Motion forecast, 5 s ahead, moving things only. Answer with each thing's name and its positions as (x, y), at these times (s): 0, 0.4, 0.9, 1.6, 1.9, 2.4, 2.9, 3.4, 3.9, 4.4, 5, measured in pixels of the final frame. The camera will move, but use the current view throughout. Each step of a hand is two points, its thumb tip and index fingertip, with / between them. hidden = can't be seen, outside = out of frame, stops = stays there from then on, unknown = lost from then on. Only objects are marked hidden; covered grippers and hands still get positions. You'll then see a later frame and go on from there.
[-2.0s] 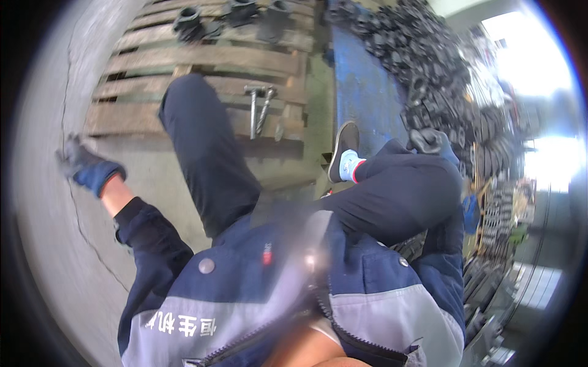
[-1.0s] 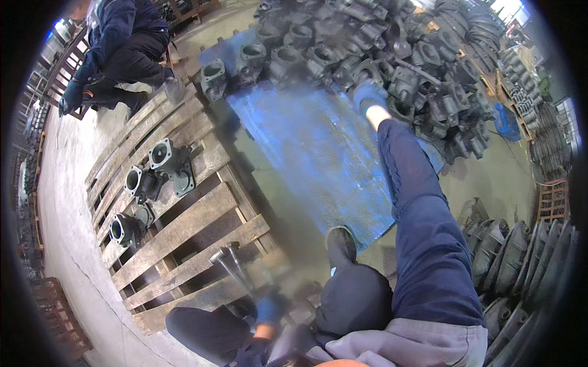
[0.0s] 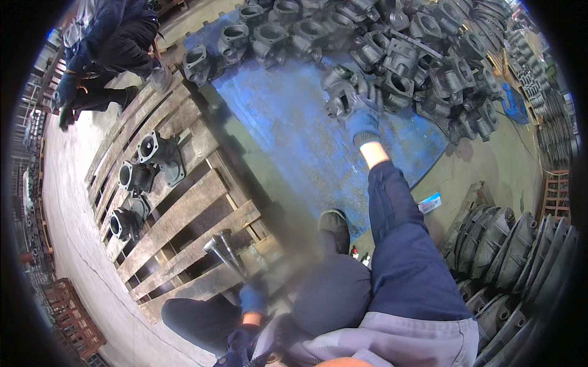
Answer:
dark gray flanged metal casting: (343, 93) (346, 110) (347, 146) (293, 137) stops
dark gray flanged metal casting: (404, 55) (404, 55) (404, 55) (402, 40) (418, 53) (353, 75) (320, 94) stops
dark gray flanged metal casting: (396, 91) (396, 91) (396, 91) (396, 91) (396, 91) (396, 91) (394, 88) (359, 137) (350, 150) stops
dark gray flanged metal casting: (455, 78) (455, 78) (455, 78) (455, 78) (455, 78) (455, 78) (455, 78) (455, 78) (444, 80) (383, 79) (368, 111)
left hand: (263, 280)/(260, 274) (263, 281)/(261, 274) (262, 281)/(260, 274) (264, 291)/(261, 287) (262, 289)/(262, 286) (264, 287)/(262, 284) (262, 289)/(261, 285) (260, 287)/(259, 282) (266, 288)/(263, 285) (260, 289)/(258, 285) (262, 286)/(259, 281)
right hand: (338, 105)/(347, 92) (331, 141)/(329, 122) (350, 143)/(356, 141) (378, 60)/(381, 57) (417, 60)/(418, 57) (346, 89)/(345, 84) (381, 85)/(385, 85) (345, 150)/(350, 151) (443, 65)/(450, 66) (372, 78)/(374, 78) (477, 111)/(481, 112)

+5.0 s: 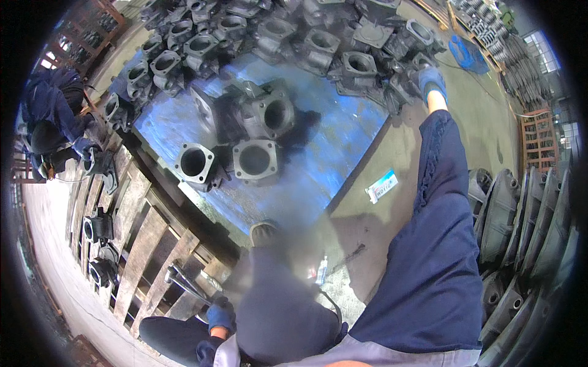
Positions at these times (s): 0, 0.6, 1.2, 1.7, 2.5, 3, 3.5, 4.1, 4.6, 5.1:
dark gray flanged metal casting: (414, 79) (323, 134) (319, 155) (281, 211) (169, 305) (170, 295) (171, 289) (199, 277) (194, 280) (152, 305)
left hand: (228, 303)/(225, 299) (231, 305)/(228, 301) (223, 299)/(220, 292) (119, 300)/(120, 291) (128, 348)/(126, 339) (130, 349)/(127, 340) (173, 308)/(167, 307) (213, 291)/(214, 287) (185, 304)/(186, 301) (145, 323)/(152, 316)
right hand: (414, 70)/(421, 71) (315, 138)/(327, 136) (309, 161)/(322, 160) (277, 165)/(285, 165) (149, 298)/(154, 299) (181, 306)/(177, 301) (175, 268)/(176, 263) (182, 279)/(186, 275) (195, 253)/(197, 254) (141, 292)/(149, 287)

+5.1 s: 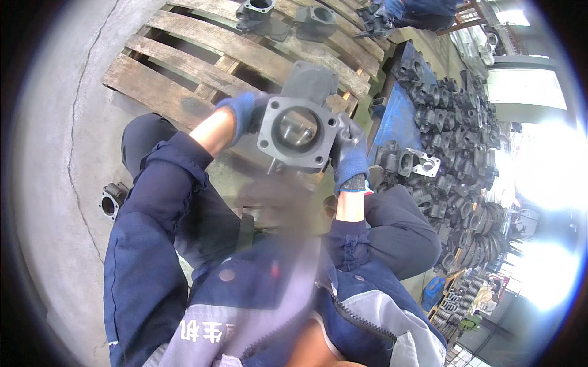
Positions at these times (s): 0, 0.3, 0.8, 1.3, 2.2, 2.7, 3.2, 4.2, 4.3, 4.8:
dark gray flanged metal casting: (300, 119) (326, 132) (334, 139) (331, 136) (317, 133) (323, 128) (320, 120) (303, 115) (294, 114) (266, 115)
left hand: (294, 115)/(281, 116) (296, 144)/(305, 133) (293, 139)/(291, 141) (296, 109)/(287, 127) (288, 131)/(290, 126) (275, 141)/(276, 138) (287, 104)/(285, 102) (251, 109)/(258, 90) (244, 113)/(253, 87) (240, 113)/(247, 102)
right hand: (340, 121)/(327, 123) (354, 145)/(353, 131) (364, 150)/(362, 141) (374, 137)/(362, 137) (360, 133)/(351, 145) (353, 134)/(366, 122) (356, 120)/(360, 112) (369, 126)/(344, 120) (361, 127)/(336, 120) (279, 146)/(306, 112)

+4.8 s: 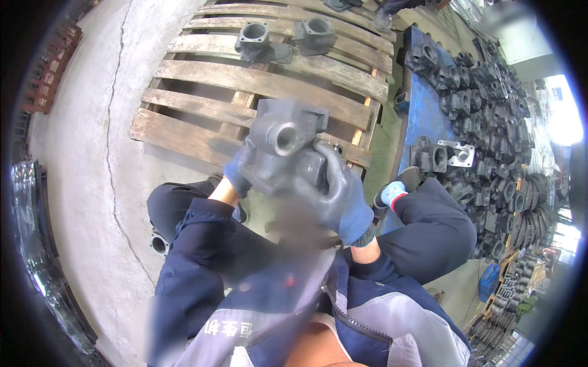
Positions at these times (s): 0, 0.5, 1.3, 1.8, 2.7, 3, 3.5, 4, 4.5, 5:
dark gray flanged metal casting: (287, 147) (268, 164) (293, 146) (279, 172) (277, 156) (287, 155) (285, 161) (280, 155) (292, 131) (365, 53)
left hand: (263, 149)/(268, 135) (272, 167)/(276, 149) (272, 148)/(265, 130) (252, 131)/(262, 150) (285, 170)/(284, 159) (260, 168)/(264, 167) (273, 173)/(272, 160) (264, 172)/(266, 160) (267, 141)/(270, 128) (277, 137)/(277, 130)
right hand: (300, 181)/(319, 142) (265, 205)/(280, 179) (320, 149)/(319, 141) (311, 168)/(309, 174) (313, 158)/(301, 165) (311, 157)/(314, 152) (293, 162)/(302, 157) (290, 160)/(289, 159) (307, 121)/(311, 120) (356, 47)/(367, 47)

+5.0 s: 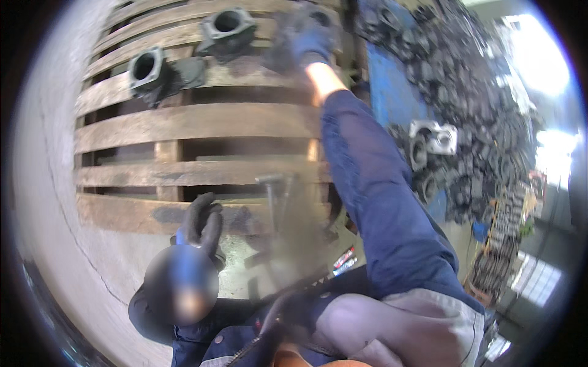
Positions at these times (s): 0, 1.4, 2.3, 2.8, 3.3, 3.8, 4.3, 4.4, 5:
dark gray flanged metal casting: (412, 150) (385, 146) (229, 229) (233, 222) (241, 213) (234, 208) (226, 198) (216, 200) (215, 200)
dark gray flanged metal casting: (301, 37) (276, 54) stops
left hand: (215, 219)/(213, 202) (167, 216)/(154, 200) (129, 247)/(121, 230) (202, 216)/(202, 215) (216, 218)/(214, 213) (190, 206)/(193, 205) (218, 214)/(219, 217) (206, 212)/(211, 215) (201, 209)/(206, 211)
right hand: (288, 31)/(303, 26) (389, 120)/(393, 122) (239, 168)/(232, 158) (247, 214)/(240, 196) (280, 195)/(288, 194) (312, 207)/(317, 203) (298, 223)/(299, 220) (298, 225)/(299, 221) (293, 227)/(295, 226)

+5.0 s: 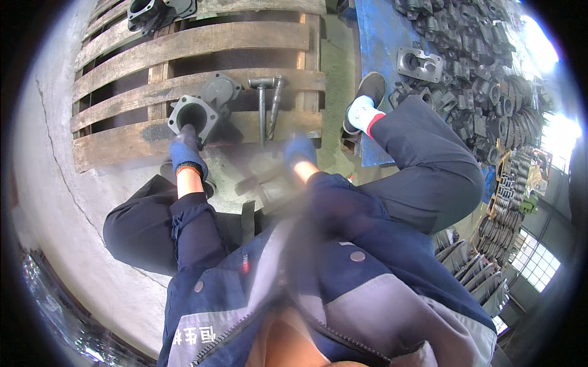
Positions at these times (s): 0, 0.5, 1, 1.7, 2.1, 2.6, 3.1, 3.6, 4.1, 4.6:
small metal tool: hidden (314, 139) (314, 138) (250, 97) (242, 93) (233, 96) (236, 90) (233, 85) (244, 79) (246, 93)
left hand: (188, 122)/(194, 128) (190, 123)/(197, 131) (190, 122)/(192, 122) (192, 124)/(200, 132) (193, 127)/(199, 136) stops
right hand: (285, 146)/(287, 146) (305, 152)/(307, 154) (304, 151)/(307, 154) (257, 103)/(259, 100) (246, 103)/(246, 95) (245, 106)/(240, 100) (249, 97)/(239, 93) (246, 88)/(245, 89) (259, 80)/(256, 78) (249, 96)/(247, 91)

